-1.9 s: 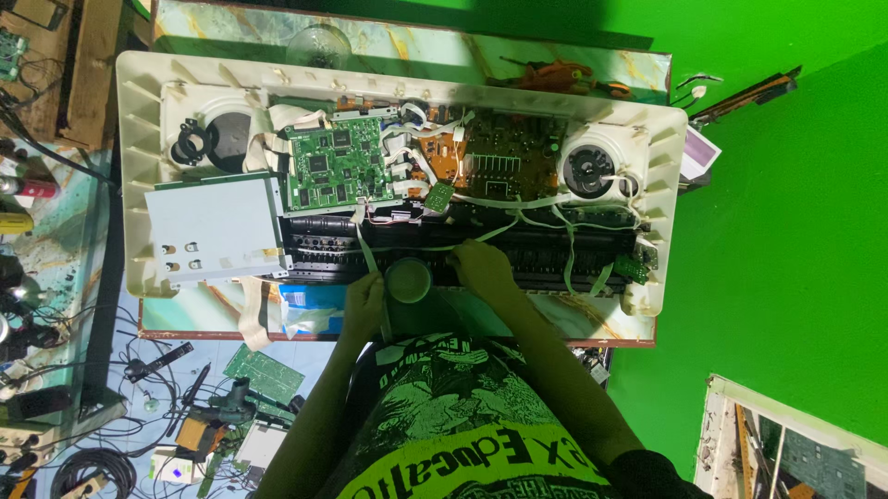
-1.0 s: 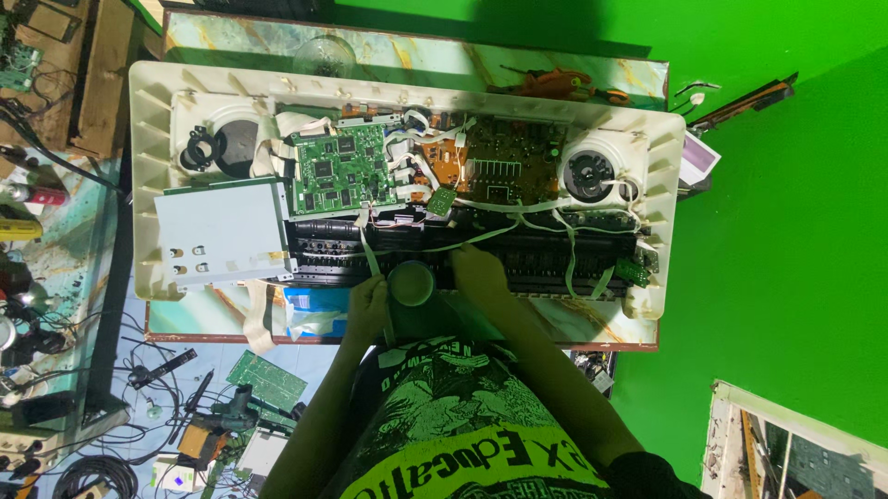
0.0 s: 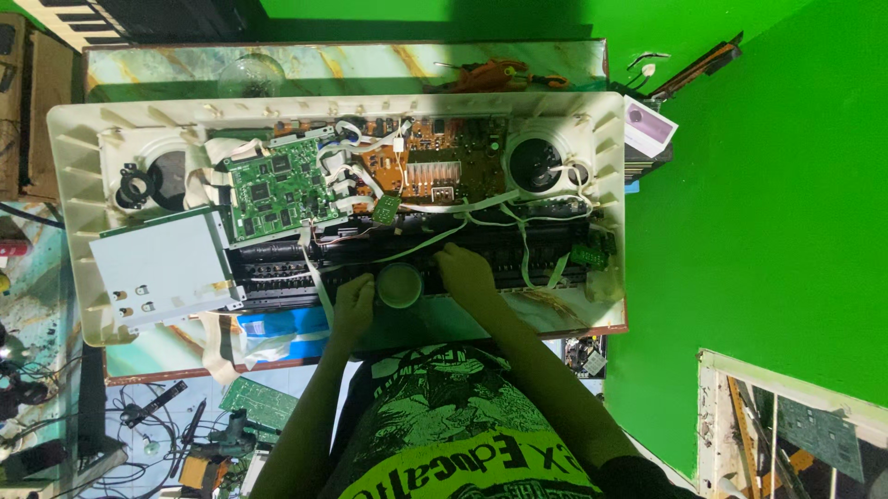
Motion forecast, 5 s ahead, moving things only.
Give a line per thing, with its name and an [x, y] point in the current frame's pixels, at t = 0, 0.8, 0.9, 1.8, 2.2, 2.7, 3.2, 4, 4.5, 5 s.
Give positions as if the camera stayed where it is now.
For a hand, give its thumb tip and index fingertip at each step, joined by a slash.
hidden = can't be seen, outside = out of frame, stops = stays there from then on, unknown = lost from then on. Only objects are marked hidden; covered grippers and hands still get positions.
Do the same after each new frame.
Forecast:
blue-rimmed mug: [398, 284] [403, 289] [404, 289] [422, 286] [429, 291] [386, 317] [282, 386] [264, 373] [300, 322] [303, 308]
left hand: [369, 285]/[375, 287] [375, 294]/[375, 310] [377, 295]/[375, 312] [394, 291]/[391, 305] [402, 297]/[405, 307] [361, 334]/[367, 343] [255, 409]/[269, 420] [232, 387]/[244, 401] [270, 334]/[281, 344] [272, 314]/[282, 313]
right hand: [442, 266]/[439, 261] [454, 270]/[448, 265] [457, 264]/[454, 257] [471, 277]/[469, 271] [468, 286]/[464, 279] [414, 302]/[408, 295] [295, 374]/[285, 363] [290, 341]/[283, 334] [321, 309]/[319, 298] [351, 292]/[345, 288]

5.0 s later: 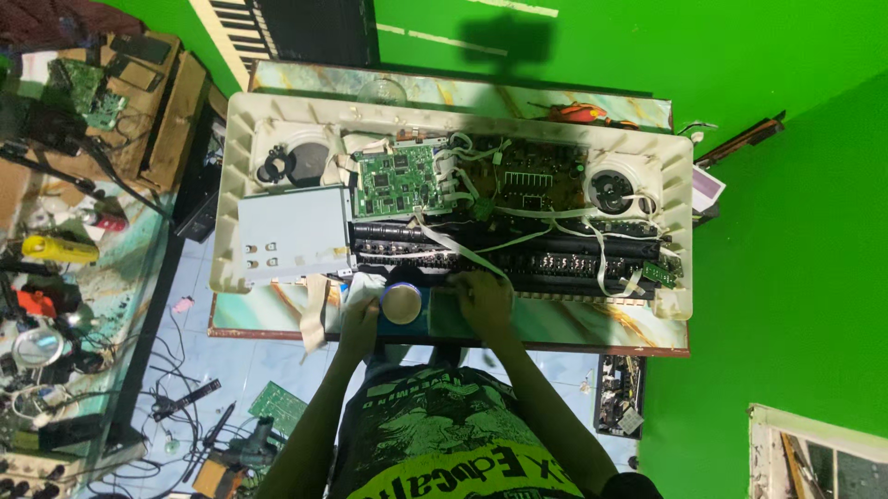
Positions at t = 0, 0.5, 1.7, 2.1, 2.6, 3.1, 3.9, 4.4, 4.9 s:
blue-rimmed mug: [401, 302] [380, 298] [377, 299] [377, 299] [372, 301] [364, 303] [466, 311] [470, 316] [453, 313]
left hand: [375, 302]/[381, 304] [356, 294]/[360, 300] [351, 296]/[354, 305] [351, 296]/[354, 305] [343, 300]/[345, 295] [339, 299]/[340, 313] [442, 302]/[444, 310] [446, 310]/[450, 312] [427, 308]/[426, 318]
right hand: [459, 285]/[456, 281] [426, 287]/[425, 279] [414, 289]/[415, 282] [433, 289]/[440, 285] [405, 284]/[402, 276] [386, 289]/[380, 276] [514, 321]/[521, 313] [520, 337]/[522, 326] [490, 306]/[493, 298]

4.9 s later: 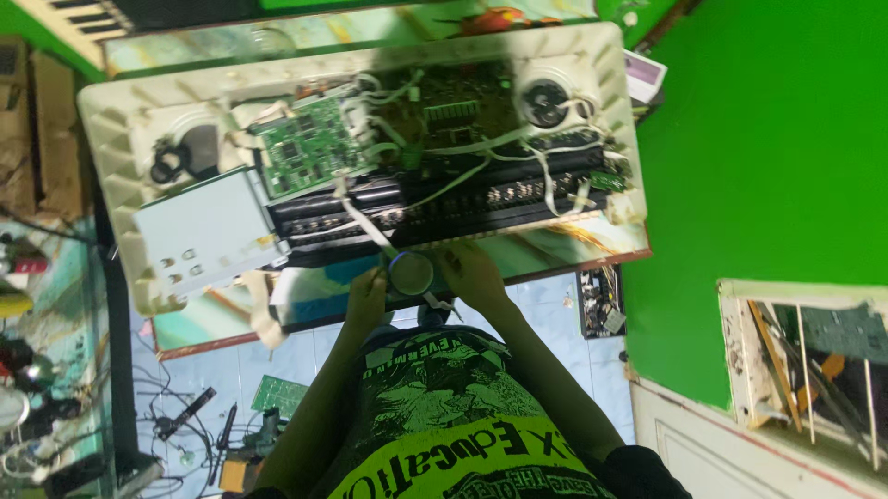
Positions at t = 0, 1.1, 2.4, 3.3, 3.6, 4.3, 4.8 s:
blue-rimmed mug: [411, 273] [296, 296] [297, 289] [315, 301] [313, 308] [314, 302] [395, 257]
blue tissue pack: [318, 291] [321, 290] [323, 279] [359, 260] [359, 265] [357, 262] [458, 237]
white tissue sheet: hidden [320, 264] [333, 259] [400, 303] [371, 276] [366, 275] [489, 249]
left hand: [382, 274]/[384, 285] [270, 309]/[288, 306] [285, 308]/[281, 303] [287, 308]/[302, 306] [286, 313]/[303, 312] [291, 313]/[298, 306] [364, 261]/[375, 261]
right hand: [441, 259]/[442, 249] [328, 273]/[330, 262] [310, 263]/[303, 252] [371, 279]/[369, 276] [375, 284]/[369, 266] [365, 287]/[365, 258] [485, 256]/[487, 233]

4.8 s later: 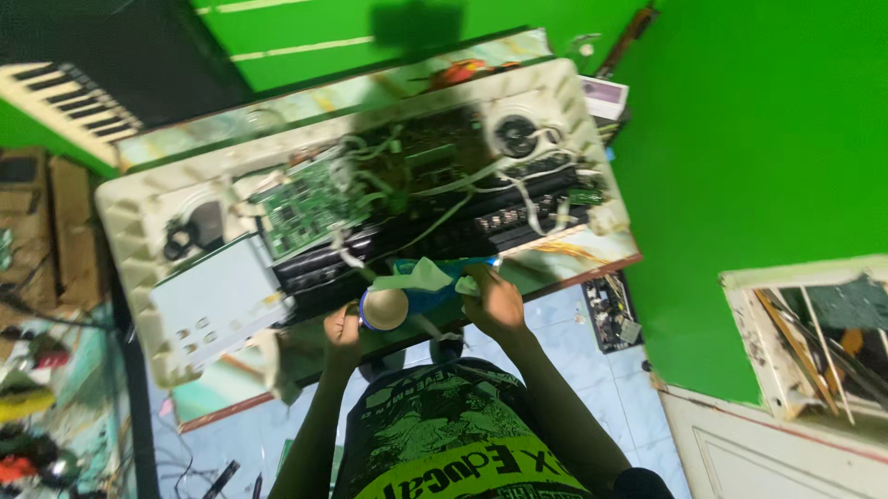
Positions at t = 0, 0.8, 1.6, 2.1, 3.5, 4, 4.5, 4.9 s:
blue-rimmed mug: [384, 306] [447, 300] [437, 302] [362, 333] [337, 343] [344, 338] stops
blue tissue pack: [444, 279] [490, 298] [532, 281] stops
white tissue sheet: [469, 286] [532, 287] [492, 282] [397, 322] [361, 328] [334, 333] [333, 332] [342, 322]
left hand: [355, 314]/[365, 312] [422, 302]/[429, 310] [409, 310]/[421, 303] [334, 340]/[338, 348] [309, 353]/[315, 349] [319, 342]/[326, 353] stops
right hand: [466, 293]/[465, 270] [534, 291]/[530, 274] [495, 294]/[492, 262] [403, 321]/[389, 299] [359, 329]/[360, 318] [333, 339]/[332, 327] [328, 337]/[332, 327] [341, 318]/[339, 312]

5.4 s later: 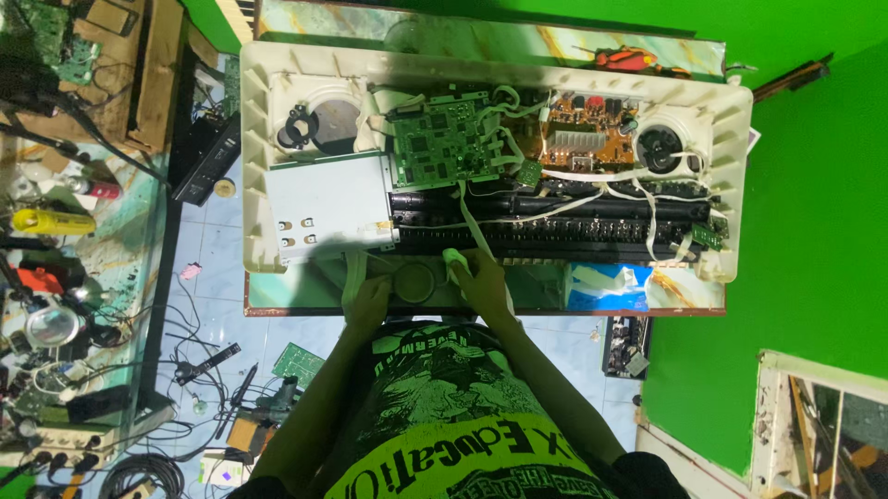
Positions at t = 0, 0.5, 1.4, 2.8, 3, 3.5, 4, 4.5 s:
blue-rimmed mug: [415, 281] [419, 283] [412, 282] [387, 275] [387, 276] [391, 277] [405, 272] [423, 273]
white tissue sheet: [455, 261] [461, 259] [436, 253] [432, 252] [448, 253] [454, 256] [458, 257] [492, 259]
left hand: [386, 284]/[385, 277] [393, 283]/[397, 286] [385, 281]/[389, 287] [361, 281]/[365, 278] [360, 279]/[363, 284] [364, 281]/[367, 289] [375, 279]/[372, 273] [396, 274]/[400, 281]
right hand: [454, 265]/[460, 257] [457, 256]/[464, 255] [429, 255]/[438, 250] [429, 258]/[438, 256] [442, 256]/[450, 259] [450, 260]/[458, 261] [451, 257]/[463, 258] [486, 257]/[493, 255]

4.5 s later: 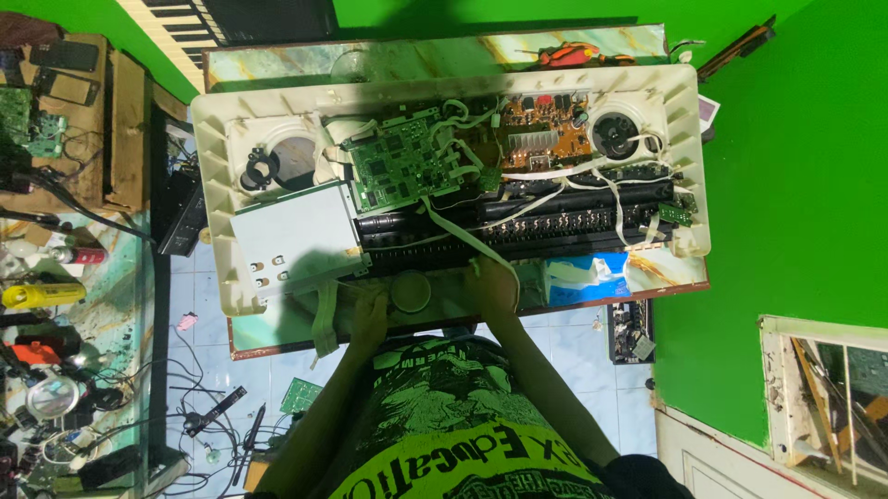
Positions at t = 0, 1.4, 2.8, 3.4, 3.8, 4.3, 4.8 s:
blue-rimmed mug: [409, 291] [379, 304] [372, 308] stops
white tissue sheet: [475, 268] [428, 269] [398, 272] [402, 275] stops
left hand: [383, 296]/[387, 302] [350, 311]/[352, 321] [344, 315]/[350, 322] [345, 324]/[354, 332] stops
right hand: [468, 266]/[476, 263] [422, 268]/[431, 268] [394, 274]/[396, 265] [399, 281]/[405, 276] [388, 291]/[376, 278] [397, 284]/[402, 278] [392, 288]/[381, 278]

